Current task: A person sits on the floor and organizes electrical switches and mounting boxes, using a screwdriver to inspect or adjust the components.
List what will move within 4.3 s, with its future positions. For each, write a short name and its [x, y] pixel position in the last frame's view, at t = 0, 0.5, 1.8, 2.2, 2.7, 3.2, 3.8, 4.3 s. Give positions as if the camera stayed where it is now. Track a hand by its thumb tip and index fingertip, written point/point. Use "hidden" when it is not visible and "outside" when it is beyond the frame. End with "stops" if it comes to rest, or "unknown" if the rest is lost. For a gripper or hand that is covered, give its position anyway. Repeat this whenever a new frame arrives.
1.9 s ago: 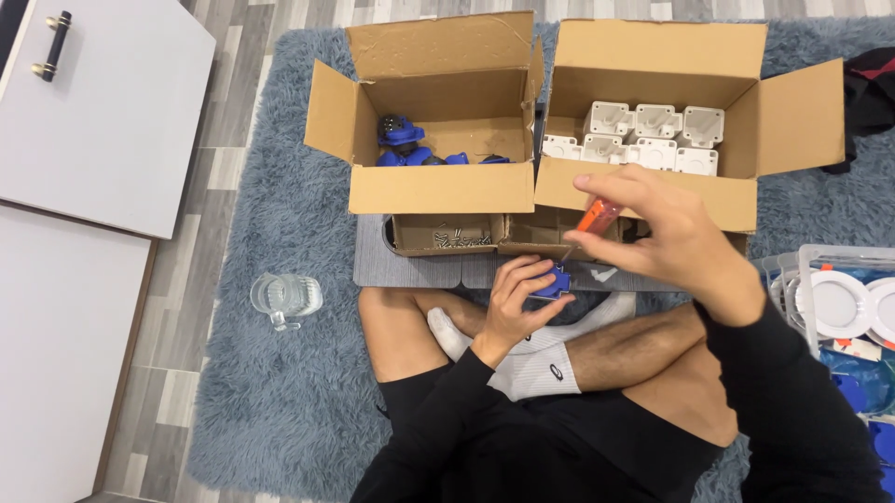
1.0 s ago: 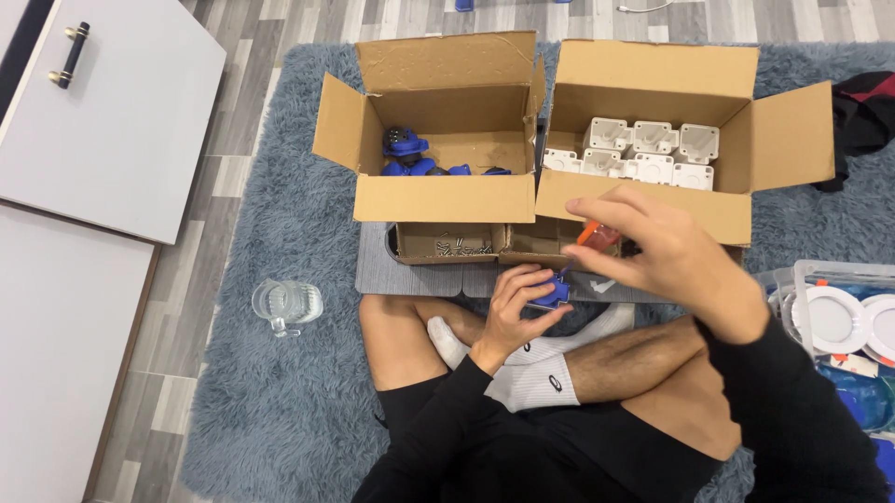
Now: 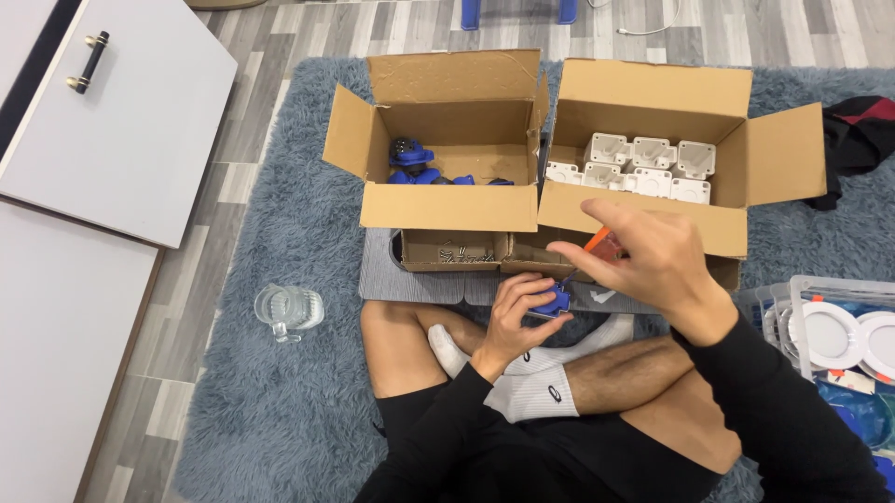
orange-handled screwdriver: [598, 246] [597, 255] [600, 244] [592, 267] [606, 263] stops
right hand: [564, 242]/[583, 201] [604, 279]/[575, 220] [566, 237]/[583, 195] [610, 290]/[562, 242] [585, 253]/[597, 228] [612, 286]/[592, 229] [621, 285]/[588, 233] [575, 255]/[603, 212]

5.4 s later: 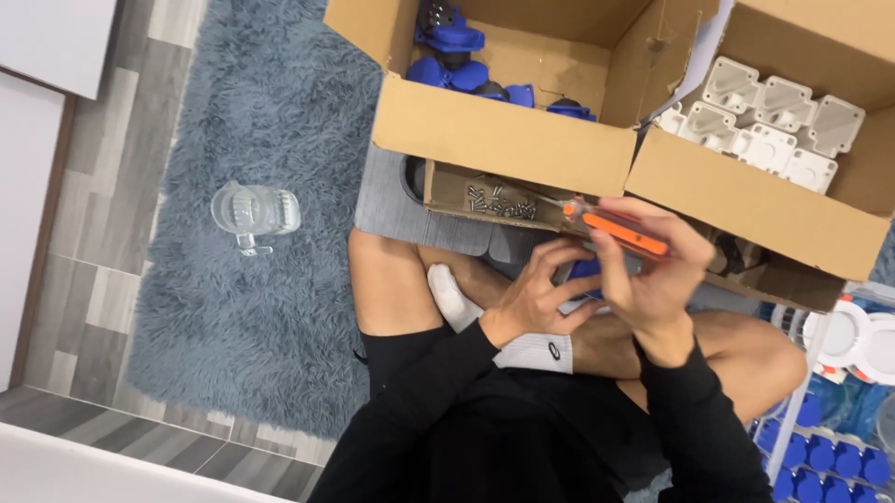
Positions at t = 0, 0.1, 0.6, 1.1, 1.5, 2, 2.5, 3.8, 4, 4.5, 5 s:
orange-handled screwdriver: [601, 221] [593, 216] [681, 268] [685, 332] [677, 339] [678, 342] [680, 339] [840, 371] [834, 360] [774, 332] [769, 323]
blue-lidded socket on white mounting box: [585, 275] [579, 276] [606, 275] [606, 275] [606, 275] [606, 275] [606, 275] [606, 275] [614, 278] [607, 271] [601, 269]
small metal screw: hidden hidden [517, 210] [538, 297] [539, 307] [534, 313] [534, 309] hidden hidden hidden hidden
left hand: [602, 302]/[606, 277] [602, 300]/[603, 279] [603, 324]/[577, 281] [541, 311]/[545, 279] [543, 315]/[552, 300] [535, 314]/[546, 306] [533, 314]/[531, 306] [612, 335]/[620, 310] [624, 315]/[629, 274] [626, 293]/[627, 276] [620, 291]/[620, 277]
right hand: [585, 229]/[637, 222] [578, 218]/[631, 210] [715, 286]/[777, 291] [731, 358]/[773, 346] [719, 364]/[758, 351] [714, 361]/[762, 348] [722, 361]/[764, 345] [877, 377]/outside [850, 358]/outside [761, 327]/[892, 302] [726, 300]/[826, 275]

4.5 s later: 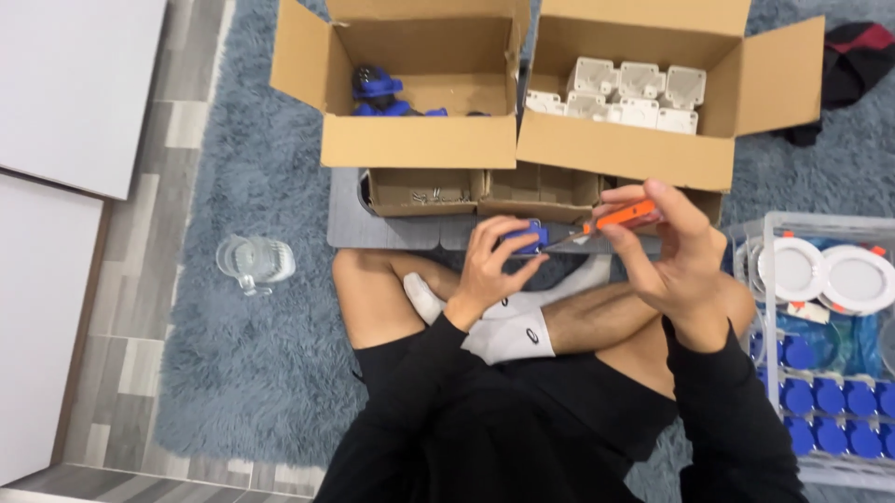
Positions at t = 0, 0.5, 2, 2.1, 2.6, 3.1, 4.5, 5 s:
orange-handled screwdriver: [604, 224] [594, 216] [584, 234] [587, 235] [585, 215] [587, 225] [571, 218] [573, 215]
right hand: [604, 228]/[651, 172] [568, 211]/[605, 166] [606, 255]/[570, 185] [619, 256]/[577, 174] [553, 205]/[574, 166] [604, 240]/[564, 165] [556, 238]/[561, 179] [571, 241]/[551, 173]

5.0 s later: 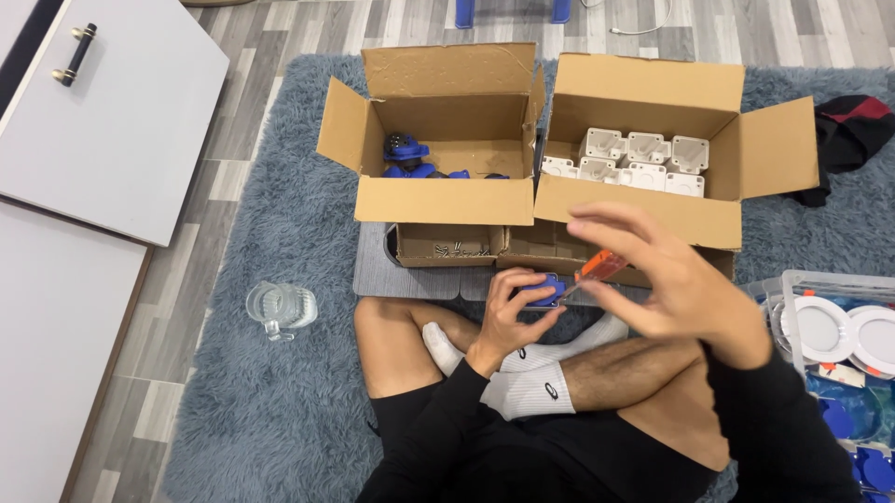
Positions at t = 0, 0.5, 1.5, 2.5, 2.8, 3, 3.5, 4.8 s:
orange-handled screwdriver: [593, 267] [598, 274] [581, 300] [606, 286] [608, 287] [628, 283] [515, 255] [598, 271]
left hand: [559, 308]/[552, 291] [561, 309]/[552, 292] [564, 305]/[556, 290] [565, 306]/[554, 289] [565, 303]/[556, 288] [561, 302]/[555, 289] [562, 305]/[551, 295] [485, 244]/[481, 226]
right hand: [591, 291]/[572, 229] [584, 290]/[581, 245] [579, 309]/[563, 261] [595, 293]/[614, 248] [596, 296]/[621, 249] [634, 294]/[668, 254] [520, 263]/[534, 244] [639, 289]/[667, 276]

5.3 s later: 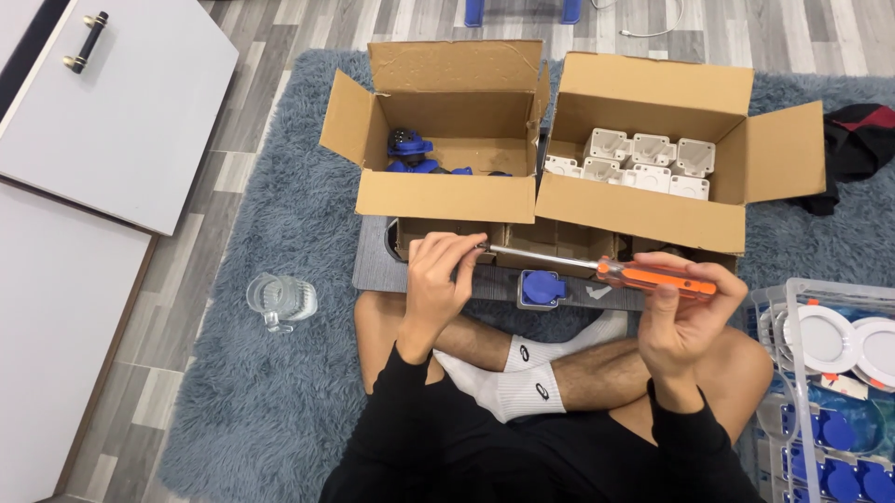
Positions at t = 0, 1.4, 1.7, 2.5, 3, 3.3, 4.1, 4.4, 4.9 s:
orange-handled screwdriver: [615, 271] [481, 293] [464, 272] [509, 264] [534, 269] [539, 276] [544, 289] [547, 296] [543, 296]
blue-lidded socket on white mounting box: [541, 288] [546, 291] [543, 292] [545, 293] [545, 293] [544, 301] stops
left hand: [478, 252]/[484, 237] [502, 311]/[476, 253] [487, 287]/[445, 239] [530, 282]/[511, 237] [563, 289]/[551, 255] [547, 277]/[573, 258] [563, 300]/[577, 268] [575, 318]/[582, 279] [563, 307]/[576, 273]
right hand: [663, 287]/[694, 274] [549, 313]/[565, 280] [540, 312]/[557, 283] [540, 312]/[557, 287] [539, 316]/[553, 289] [539, 317]/[554, 291] stops

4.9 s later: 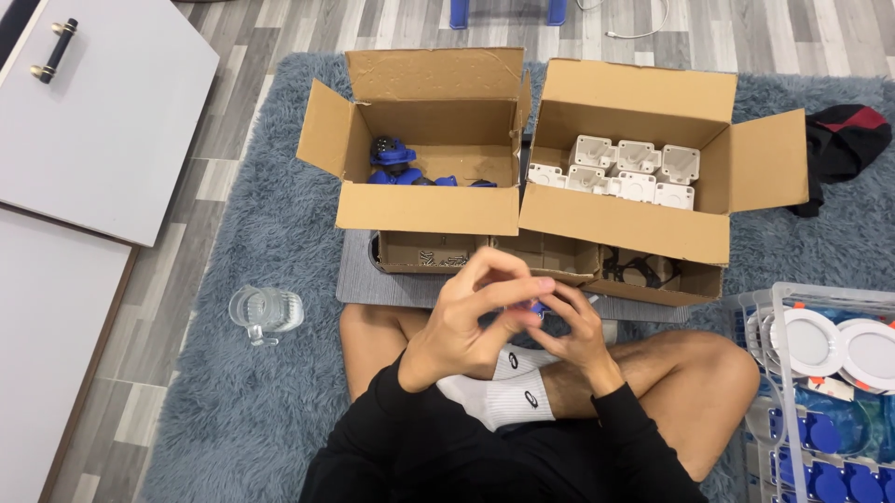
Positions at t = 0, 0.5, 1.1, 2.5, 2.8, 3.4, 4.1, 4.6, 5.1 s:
left hand: [539, 317]/[551, 282] [522, 302]/[547, 282] [512, 301]/[539, 287] [534, 311]/[546, 278] [518, 299]/[542, 280] [539, 325]/[543, 286] [526, 316]/[546, 288] [541, 327]/[543, 289] [540, 327]/[546, 290]

